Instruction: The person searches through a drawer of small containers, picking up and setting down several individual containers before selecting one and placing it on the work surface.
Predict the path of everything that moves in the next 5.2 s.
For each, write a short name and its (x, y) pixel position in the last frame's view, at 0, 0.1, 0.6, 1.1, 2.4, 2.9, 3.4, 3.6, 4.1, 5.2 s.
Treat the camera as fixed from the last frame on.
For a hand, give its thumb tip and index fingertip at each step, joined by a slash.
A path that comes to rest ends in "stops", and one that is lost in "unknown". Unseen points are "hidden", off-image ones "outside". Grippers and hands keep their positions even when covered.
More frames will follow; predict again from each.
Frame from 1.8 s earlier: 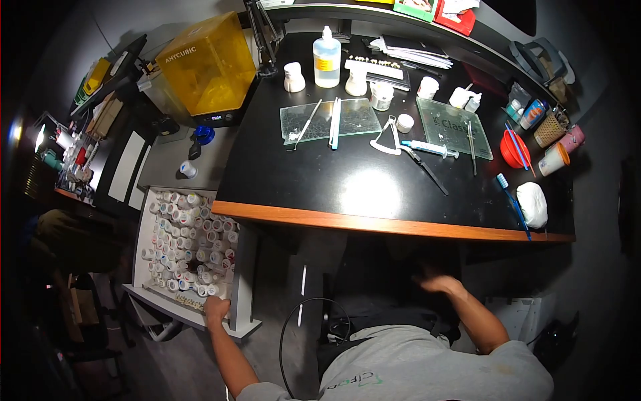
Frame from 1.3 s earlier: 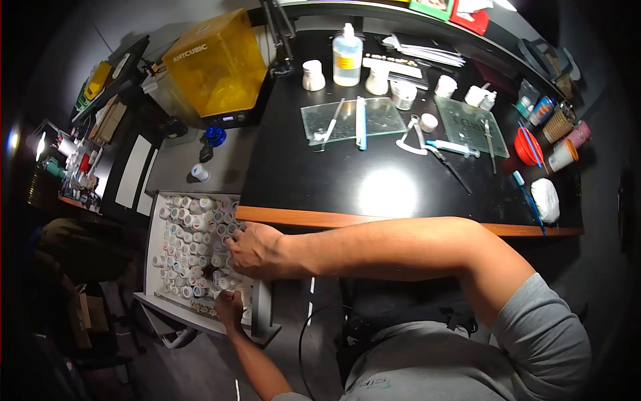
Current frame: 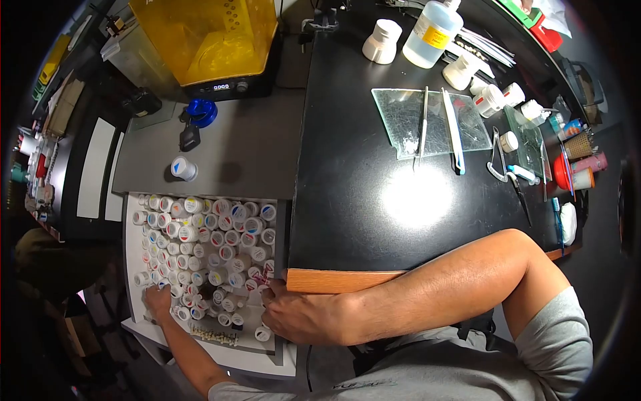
left hand: (165, 287)/(158, 289) (163, 284)/(158, 287) (152, 271)/(150, 286) (150, 268)/(153, 275) (195, 349)/(174, 358) (211, 352)/(198, 361) stops
right hand: (291, 320)/(288, 307) (292, 320)/(289, 307) (291, 319)/(286, 305) (292, 316)/(287, 303) (283, 318)/(279, 308) (286, 320)/(273, 313) (295, 318)/(281, 313) (288, 317)/(275, 307) (286, 313)/(275, 306) (321, 324)/(313, 316)

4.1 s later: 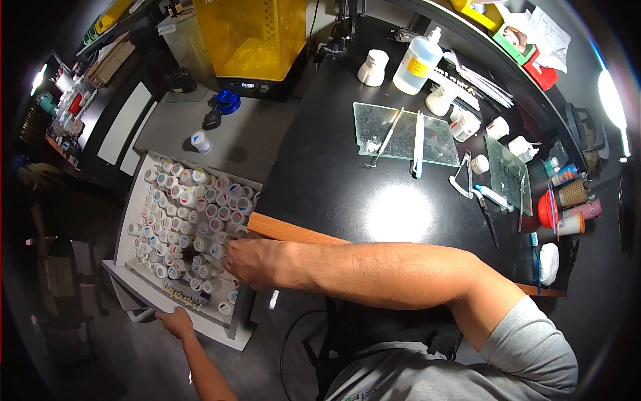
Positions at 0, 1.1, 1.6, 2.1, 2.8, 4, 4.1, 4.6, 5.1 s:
small white jar with red and blue markings: hidden (214, 225) (220, 224) (225, 185) (179, 213) (195, 199) (215, 197) (210, 209) (223, 198)
left hand: (174, 310)/(161, 312) (175, 306)/(162, 310) (229, 231)/(213, 226) (219, 190)/(210, 197) (174, 226)/(163, 228) (197, 207)/(202, 207) (195, 205)/(200, 205) (219, 210)/(208, 210) (234, 211)/(216, 198)
right hand: (247, 271)/(240, 262) (273, 288)/(269, 281) (266, 283)/(262, 277) (263, 279)/(258, 272) (257, 281)/(251, 273) (264, 284)/(255, 273) (265, 283)/(255, 272) (258, 280)/(251, 272) (260, 278)/(253, 270)

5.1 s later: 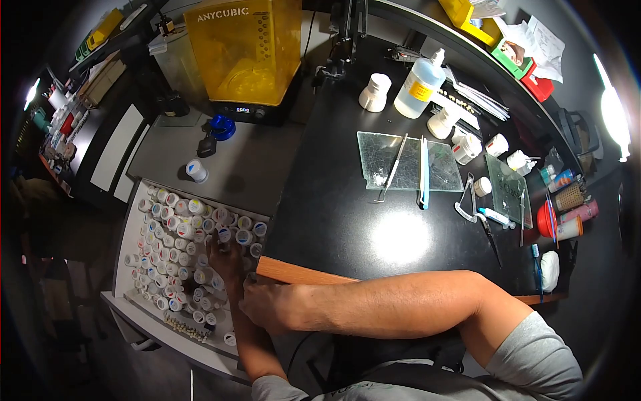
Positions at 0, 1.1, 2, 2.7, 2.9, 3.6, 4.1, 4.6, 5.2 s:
small white jar with red and blue markings: (225, 236) (216, 256) stops
small white lidded jar: hidden hidden hidden (207, 313) (217, 318) (224, 318) stops
left hand: (234, 242)/(215, 230) (158, 236)/(153, 233) (145, 220)/(138, 232) (211, 321)/(203, 309) (222, 323)/(213, 311) (230, 325)/(219, 312) (221, 304)/(209, 294) (211, 284)/(199, 274) (156, 284)/(154, 281)
right hand: (268, 314)/(261, 306) (278, 322)/(268, 311) (274, 319)/(270, 306) (278, 322)/(269, 313) (275, 323)/(268, 312) (278, 322)/(272, 312) (281, 324)/(274, 313) (281, 324)/(275, 312) (284, 328)/(277, 316)

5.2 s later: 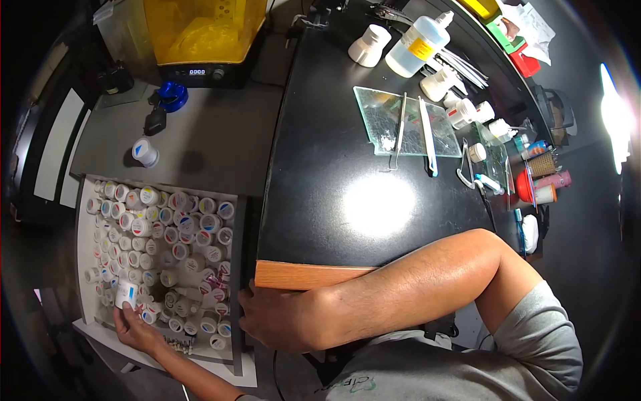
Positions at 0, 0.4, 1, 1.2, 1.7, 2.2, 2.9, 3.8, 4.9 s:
small white jar with a blue label: (126, 295) (136, 287) (175, 287) (179, 290) hidden hidden hidden hidden hidden
left hand: (123, 305)/(120, 300) (135, 297)/(122, 292) (183, 291)/(169, 278) (186, 293)/(175, 281) (199, 290)/(184, 273) (192, 287)/(177, 272) (192, 289)/(177, 273) (195, 292)/(180, 274) (110, 275)/(103, 274)
right hand: (287, 332)/(274, 318) (284, 329)/(272, 314) (281, 329)/(269, 315) (279, 330)/(268, 316) (277, 326)/(263, 314) (277, 323)/(253, 315) (279, 322)/(254, 314) (268, 323)/(250, 311) (275, 321)/(257, 312)

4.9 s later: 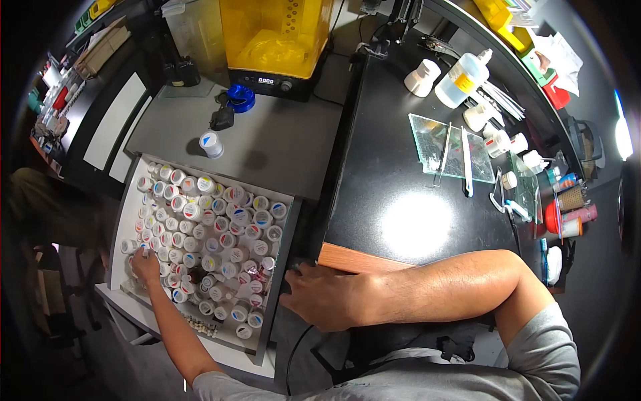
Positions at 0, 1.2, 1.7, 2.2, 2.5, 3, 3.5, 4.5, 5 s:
left hand: (149, 250)/(141, 248) (151, 260)/(148, 262) (147, 250)/(140, 255) (149, 252)/(143, 257) (185, 260)/(177, 257) (197, 265)/(181, 265) (171, 255)/(162, 264) (193, 258)/(183, 266) (178, 278)/(165, 277)

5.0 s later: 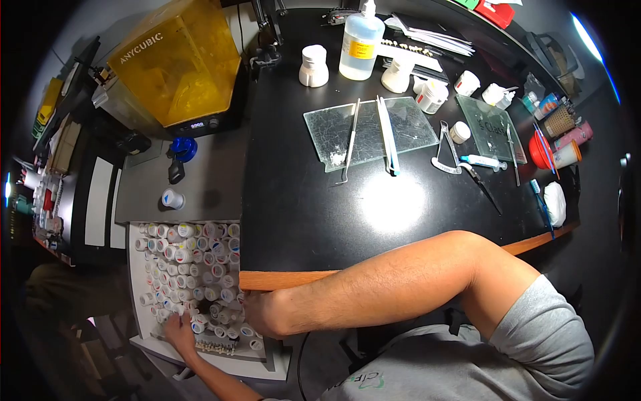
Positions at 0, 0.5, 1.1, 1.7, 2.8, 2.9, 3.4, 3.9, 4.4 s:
left hand: (186, 313)/(178, 315) (241, 359)/(217, 377) stops
right hand: (288, 320)/(272, 306) (268, 318)/(261, 310) (380, 298)/(368, 286) (429, 283)/(423, 269) (426, 275)/(421, 271) (426, 279)/(422, 274) (544, 253)/(549, 247) (525, 235)/(526, 233) (525, 236)/(525, 235)

